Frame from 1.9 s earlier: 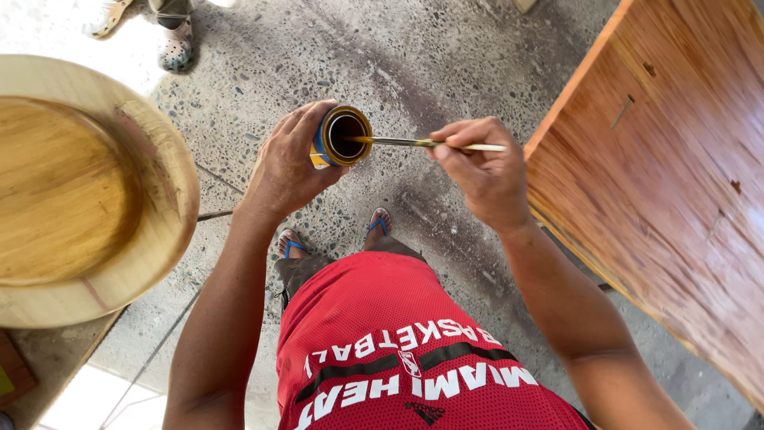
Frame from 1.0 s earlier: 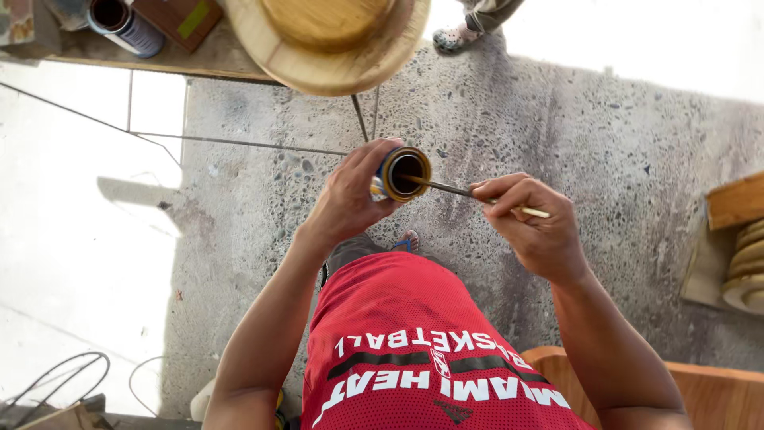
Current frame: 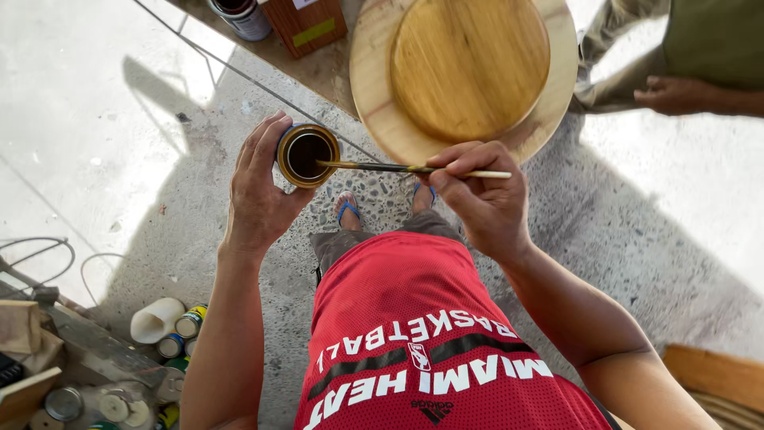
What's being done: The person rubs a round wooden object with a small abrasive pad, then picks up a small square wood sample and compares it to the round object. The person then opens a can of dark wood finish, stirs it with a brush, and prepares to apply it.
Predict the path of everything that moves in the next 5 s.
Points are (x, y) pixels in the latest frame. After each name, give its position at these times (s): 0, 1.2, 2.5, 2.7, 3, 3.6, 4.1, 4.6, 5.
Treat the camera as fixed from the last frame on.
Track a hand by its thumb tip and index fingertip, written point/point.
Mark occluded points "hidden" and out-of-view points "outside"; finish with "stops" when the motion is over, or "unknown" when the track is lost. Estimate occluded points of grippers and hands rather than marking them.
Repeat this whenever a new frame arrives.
small blue and yellow can of wood finish: (308, 155) (256, 116) (196, 64) (197, 60) (204, 55) (216, 45) (199, 72) (197, 101) (270, 191)
thin paintbrush with a pale handle: (413, 168) (363, 106) (284, 20) (267, 8) (286, 22) (322, 60) (203, 70) (184, 127) (261, 225)
left hand: (319, 177)/(290, 122) (285, 133)/(226, 78) (214, 94)/(176, 23) (216, 90)/(174, 18) (222, 89)/(184, 16) (231, 76)/(195, 5) (218, 104)/(188, 30) (214, 134)/(190, 67) (272, 215)/(275, 170)
right hand: (439, 179)/(450, 169) (399, 103)/(406, 89) (285, 13)/(295, 19) (265, 6)/(275, 10) (289, 17)/(297, 25) (341, 65)/(351, 71) (194, 74)/(202, 65) (188, 134)/(182, 117) (256, 238)/(258, 229)

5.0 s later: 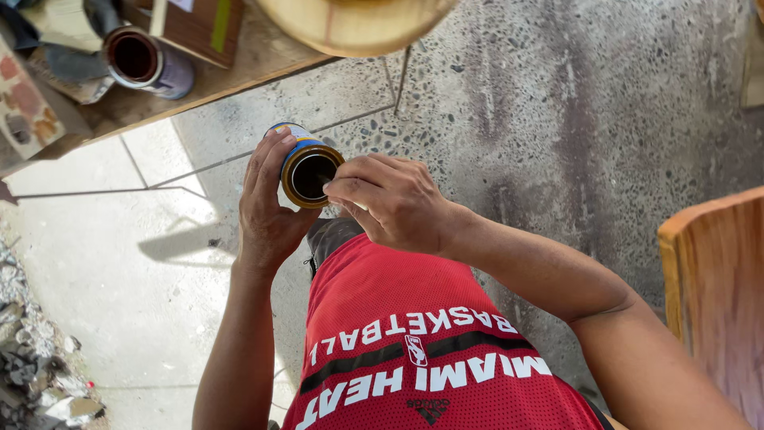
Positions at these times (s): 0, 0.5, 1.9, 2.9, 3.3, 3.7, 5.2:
small blue and yellow can of wood finish: (308, 168) (499, 192) (582, 178) (630, 26) outside outside outside
thin paintbrush with a pale handle: (331, 189) hidden hidden (691, 20) outside outside outside
left hand: (330, 190)/(294, 142) (494, 211)/(512, 161) (559, 204)/(616, 151) (616, 57)/outside outside outside outside
right hand: (338, 204)/(331, 192) (530, 233)/(535, 222) (617, 212)/(629, 202) (667, 19)/(674, 4) outside outside outside

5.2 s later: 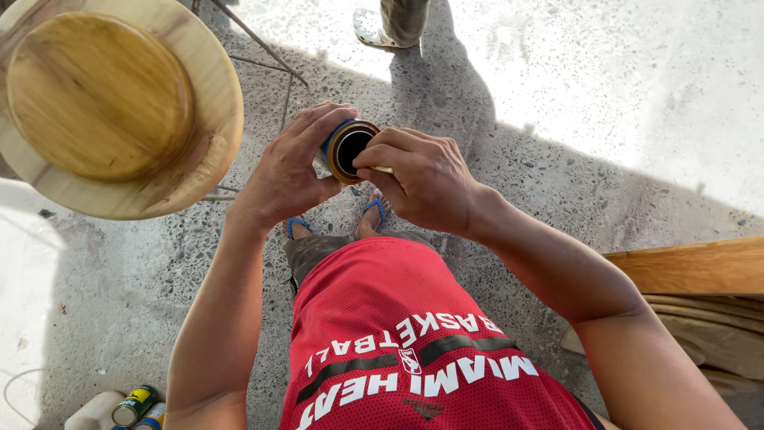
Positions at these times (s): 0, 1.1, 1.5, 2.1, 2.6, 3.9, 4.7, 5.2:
small blue and yellow can of wood finish: (350, 150) (398, 107) (469, 55) outside outside (325, 183) (361, 142) (376, 118)
thin paintbrush with a pale handle: (376, 167) hidden hidden outside hidden (409, 116) (469, 84) (484, 59)
left hand: (355, 179)/(351, 109) (399, 138)/(427, 80) (449, 86)/(498, 31) outside outside (358, 205)/(305, 158) (385, 171)/(341, 114) (398, 149)/(358, 86)
right hand: (370, 169)/(365, 160) (425, 126)/(420, 114) (483, 63)/(482, 55) outside outside (439, 90)/(436, 87) (494, 73)/(500, 63) (507, 51)/(518, 42)

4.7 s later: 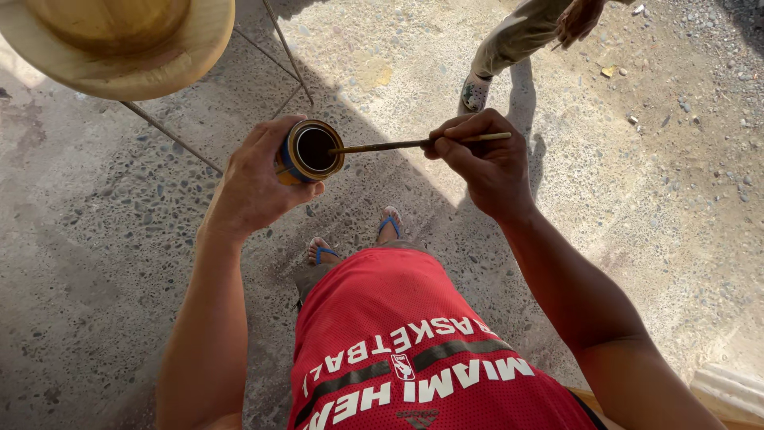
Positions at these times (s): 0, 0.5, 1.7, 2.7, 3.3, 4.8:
small blue and yellow can of wood finish: (310, 152) (333, 138) (303, 164) (309, 156) (318, 158) (332, 144)
thin paintbrush with a pale handle: (419, 143) (440, 131) (322, 168) (320, 166) hidden (437, 144)
left hand: (321, 189)/(302, 118) (343, 175)/(328, 104) (310, 194)/(307, 129) (317, 189)/(316, 121) (321, 191)/(321, 124) (338, 179)/(327, 112)
right hand: (443, 144)/(449, 137) (461, 134)/(470, 129) (327, 193)/(320, 182) (329, 185)/(322, 176) (340, 174)/(336, 163) (477, 139)/(475, 136)

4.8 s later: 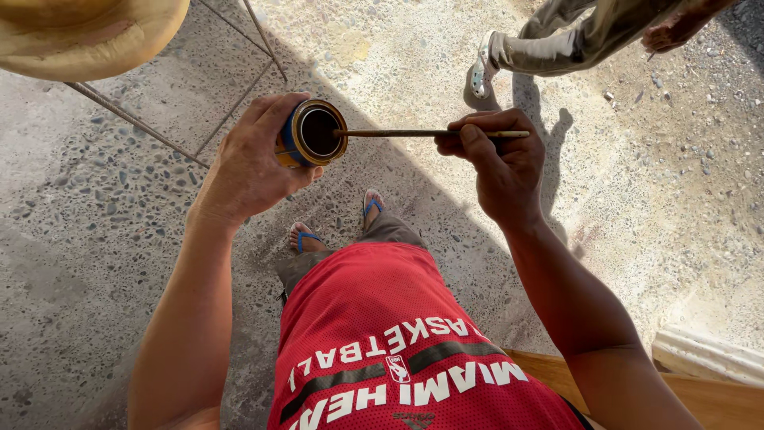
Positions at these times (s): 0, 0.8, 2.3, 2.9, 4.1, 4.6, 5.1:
small blue and yellow can of wood finish: (313, 134) (431, 99) (515, 89) (522, 81) (457, 81) (438, 86) (444, 83)
thin paintbrush with a pale handle: (430, 134) (542, 99) (547, 94) hidden (494, 96) (532, 119) (531, 113)
left hand: (320, 172)/(305, 97) (432, 138)/(433, 63) (498, 122)/(545, 55) (505, 115)/(554, 50) (438, 110)/(479, 47) (427, 125)/(447, 55) (432, 119)/(456, 50)
right hand: (473, 128)/(471, 124) (564, 107)/(581, 102) (537, 118)/(550, 109) (543, 106)/(560, 97) (474, 95)/(484, 87) (571, 123)/(573, 124) (560, 124)/(569, 119)

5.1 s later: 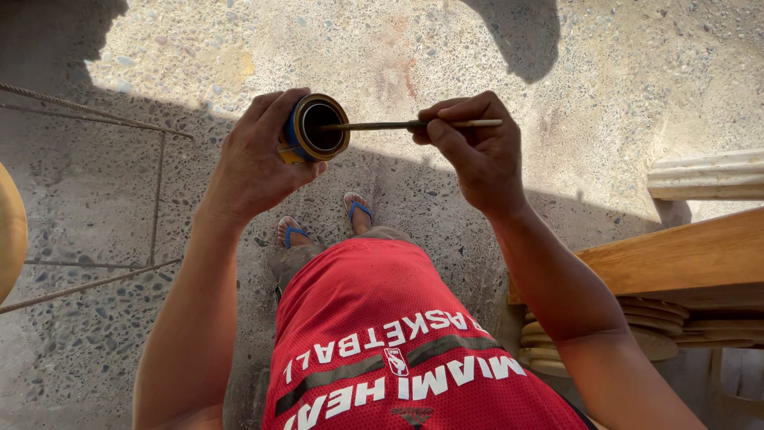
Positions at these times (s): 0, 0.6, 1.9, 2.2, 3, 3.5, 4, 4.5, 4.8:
small blue and yellow can of wood finish: (314, 129) (313, 122) (256, 103) (242, 95) (163, 76) (157, 148) (141, 244) (115, 302) (47, 359)
thin paintbrush with a pale handle: (411, 124) (412, 120) (391, 88) (379, 80) hidden hidden (169, 120) (140, 221) (77, 242)
left hand: (324, 167)/(306, 93) (320, 160)/(306, 83) (271, 142)/(242, 61) (262, 135)/(227, 51) (202, 114)/(115, 29) (196, 170)/(92, 126) (197, 246)/(81, 246) (173, 290)/(55, 310) (110, 334)/outside
right hand: (443, 122)/(449, 113) (443, 125)/(452, 120) (417, 94)/(427, 80) (413, 81)/(422, 66) (208, 82)/(180, 64) (181, 137)/(161, 130) (176, 71)/(173, 75) (163, 185)/(146, 182) (104, 208)/(92, 206)

